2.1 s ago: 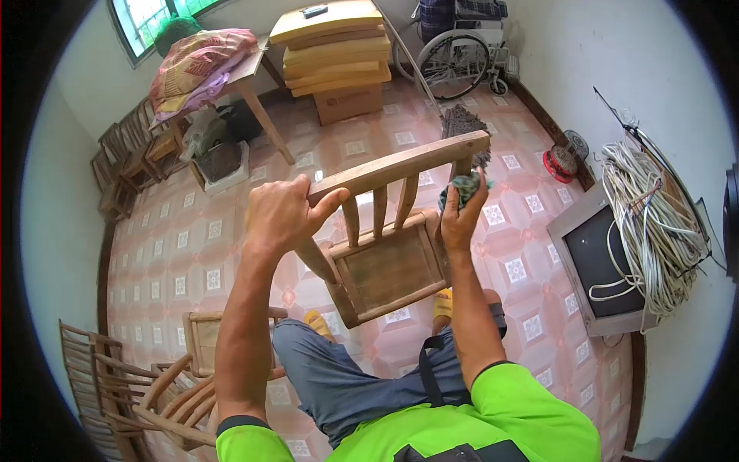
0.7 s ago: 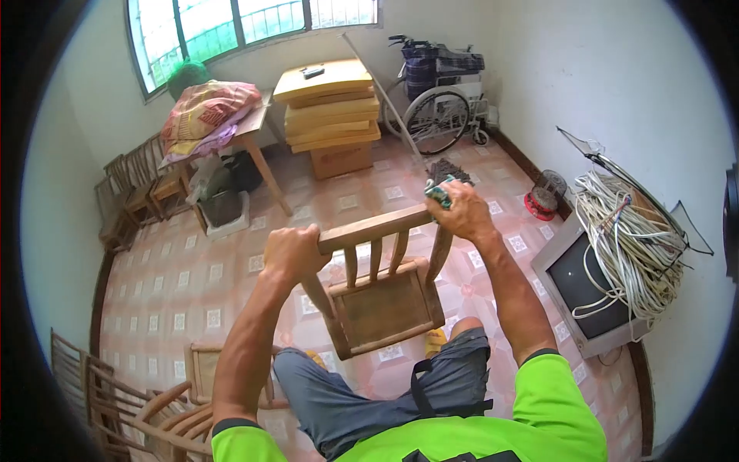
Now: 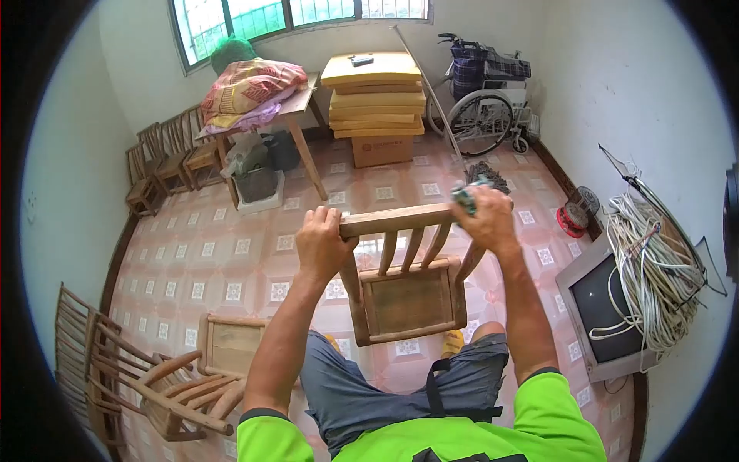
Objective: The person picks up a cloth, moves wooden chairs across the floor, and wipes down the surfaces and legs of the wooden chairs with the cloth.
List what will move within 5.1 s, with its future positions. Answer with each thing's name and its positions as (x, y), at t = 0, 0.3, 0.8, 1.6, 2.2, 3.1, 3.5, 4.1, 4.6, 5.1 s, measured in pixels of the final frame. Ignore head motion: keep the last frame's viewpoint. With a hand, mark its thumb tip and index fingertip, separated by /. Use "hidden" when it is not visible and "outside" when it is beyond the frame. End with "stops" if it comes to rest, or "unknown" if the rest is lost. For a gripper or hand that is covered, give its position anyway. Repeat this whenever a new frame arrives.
small wooden chair: (404, 268) (405, 268) (409, 264) (375, 326) (349, 337) (351, 337) (354, 335) (356, 335) (368, 329) (379, 323)
green and white patterned cloth: (468, 198) (432, 212) (482, 245) (379, 333) (320, 338) (335, 311) (304, 313) (339, 349) (331, 354) (395, 320)
left hand: (352, 232)/(339, 221) (350, 232)/(338, 221) (343, 217)/(339, 203) (287, 291)/(273, 279) (271, 322)/(255, 308) (284, 366)/(280, 346) (287, 364)/(281, 346) (278, 366)/(280, 348) (283, 359)/(268, 335) (302, 355)/(302, 320)
right hand: (445, 209)/(458, 200) (420, 218)/(439, 203) (472, 256)/(484, 234) (379, 349)/(369, 333) (325, 358)/(315, 339) (325, 318)/(326, 316) (300, 321)/(298, 315) (346, 367)/(335, 355) (351, 373)/(340, 360) (393, 334)/(392, 326)

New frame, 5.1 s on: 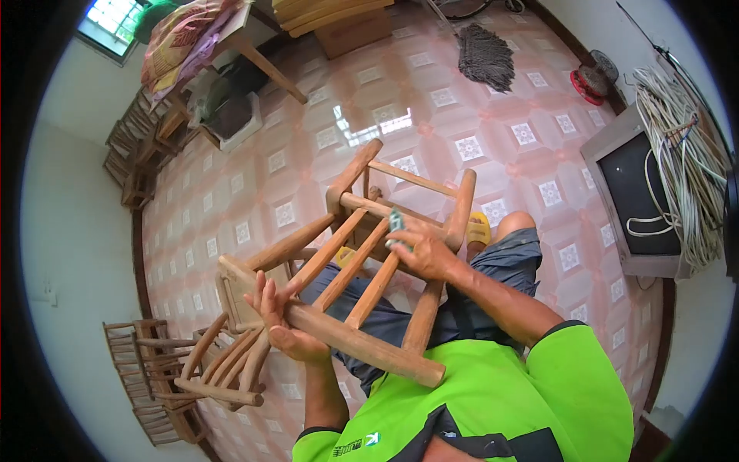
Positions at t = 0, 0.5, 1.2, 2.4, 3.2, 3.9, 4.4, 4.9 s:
small wooden chair: (364, 254) (365, 250) (366, 248) (364, 246) (360, 240) (360, 230) (355, 231) (337, 225)
green and white patterned cloth: (397, 229) (462, 191) (417, 230) (439, 262) (407, 208) (412, 192) (441, 197) (416, 244)
left hand: (274, 328)/(269, 277) (274, 326)/(281, 287) (276, 311)/(287, 278) (301, 304)/(308, 279) (301, 310)/(307, 289) (300, 311)/(307, 289) (299, 298)/(306, 276) (297, 253)/(302, 239)
right hand: (398, 247)/(395, 236) (453, 206)/(453, 196) (414, 241)/(410, 224) (431, 269)/(431, 265) (396, 212)/(399, 208) (418, 201)/(409, 197) (446, 213)/(442, 200) (409, 245)/(406, 238)

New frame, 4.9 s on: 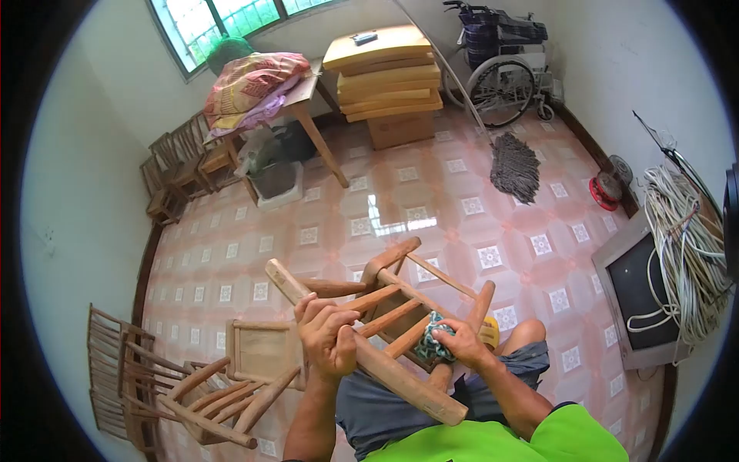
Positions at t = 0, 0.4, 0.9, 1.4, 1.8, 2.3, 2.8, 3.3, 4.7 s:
small wooden chair: (387, 312) (405, 303) (396, 305) (428, 269) (451, 274) (456, 277) (456, 276) (459, 275) (465, 279)
green and white patterned cloth: (436, 337) (443, 261) (426, 231) (341, 277) (391, 306) (397, 303) (394, 280) (409, 321) (389, 327)
left hand: (350, 327)/(354, 317) (407, 279)/(373, 226) (408, 230)/(403, 220) (323, 269)/(324, 273) (384, 302)/(375, 291) (392, 305)/(389, 301) (395, 287)/(387, 276) (408, 321)/(408, 310) (394, 329)/(386, 319)
right hand: (430, 338)/(427, 332) (462, 266)/(446, 228) (452, 305)/(460, 234) (449, 212)/(459, 192) (505, 201)/(518, 198) (520, 211)/(528, 204) (499, 185)/(506, 166) (502, 185)/(510, 170) (500, 184)/(510, 175)

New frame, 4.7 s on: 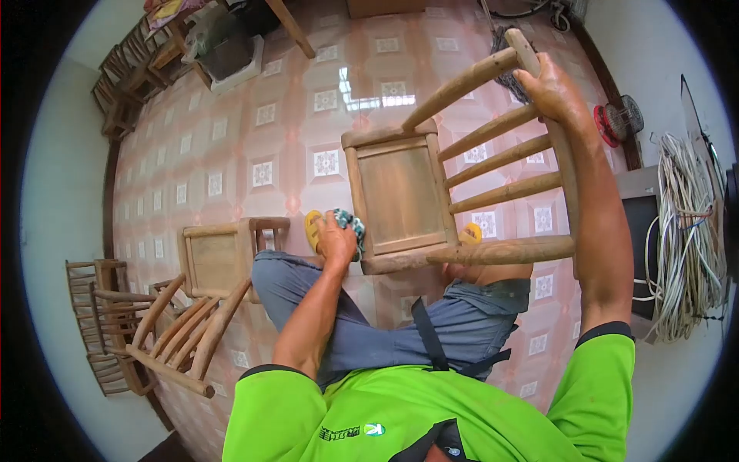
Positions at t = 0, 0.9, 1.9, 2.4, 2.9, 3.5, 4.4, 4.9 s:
small wooden chair: (450, 185) (438, 176) (434, 181) (431, 179) (435, 178) (443, 177) (443, 174) (451, 177)
green and white patterned cloth: (350, 229) (432, 211) (341, 144) (341, 153) (384, 127) (471, 60) (526, 114) (444, 168)
left hand: (355, 232)/(346, 218) (436, 218)/(439, 192) (344, 149)/(341, 148) (347, 158)/(337, 154) (403, 133)/(402, 122) (468, 77)/(466, 62) (519, 129)/(528, 101) (438, 181)/(442, 160)

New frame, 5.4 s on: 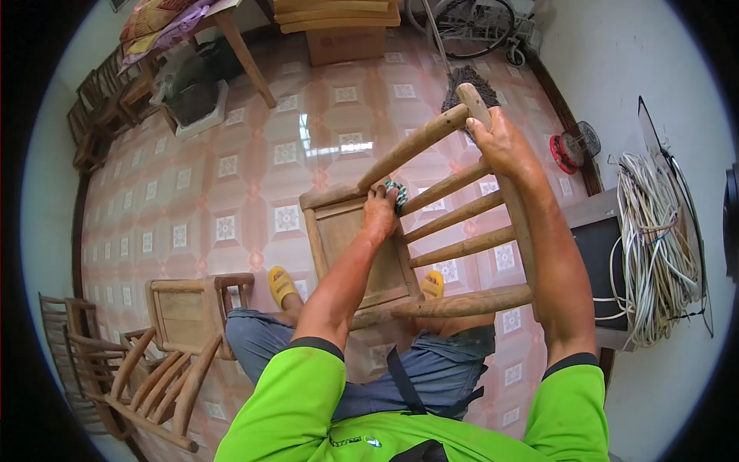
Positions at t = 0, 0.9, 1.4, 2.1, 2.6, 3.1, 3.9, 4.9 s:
small wooden chair: (410, 234) (404, 246) (396, 246) (391, 244) (396, 241) (388, 246) stops
green and white patterned cloth: (394, 193) (328, 272) (312, 287) (308, 239) (308, 214) (311, 233) (314, 238) (339, 262)
left hand: (389, 206)/(395, 191) (331, 284)/(324, 272) (316, 288)/(321, 297) (316, 245)/(306, 241) (322, 230)/(304, 209) (326, 249)/(317, 225) (331, 257)/(326, 233) (341, 285)/(347, 260)

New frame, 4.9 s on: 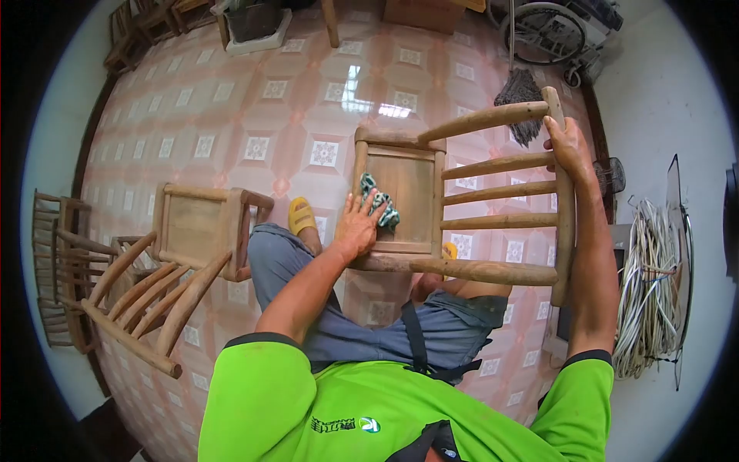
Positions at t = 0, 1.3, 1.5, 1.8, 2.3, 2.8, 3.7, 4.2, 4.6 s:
green and white patterned cloth: (380, 204) (543, 175) (510, 181) (458, 179) (471, 158) (535, 192) (527, 256) (393, 239) (365, 213)
left hand: (376, 228)/(388, 205) (542, 185)/(546, 171) (508, 190)/(510, 176) (461, 190)/(460, 175) (471, 169)/(472, 155) (527, 218)/(542, 193) (512, 282)/(534, 258) (391, 260)/(393, 238) (375, 228)/(359, 210)
right hand: (547, 116)/(553, 128) (544, 118)/(557, 125) (547, 117)/(558, 128) (549, 117)/(560, 128) (548, 117)/(557, 129) (550, 116)/(560, 128) (548, 116)/(558, 127) (548, 115)/(554, 126) (569, 139)/(575, 137)

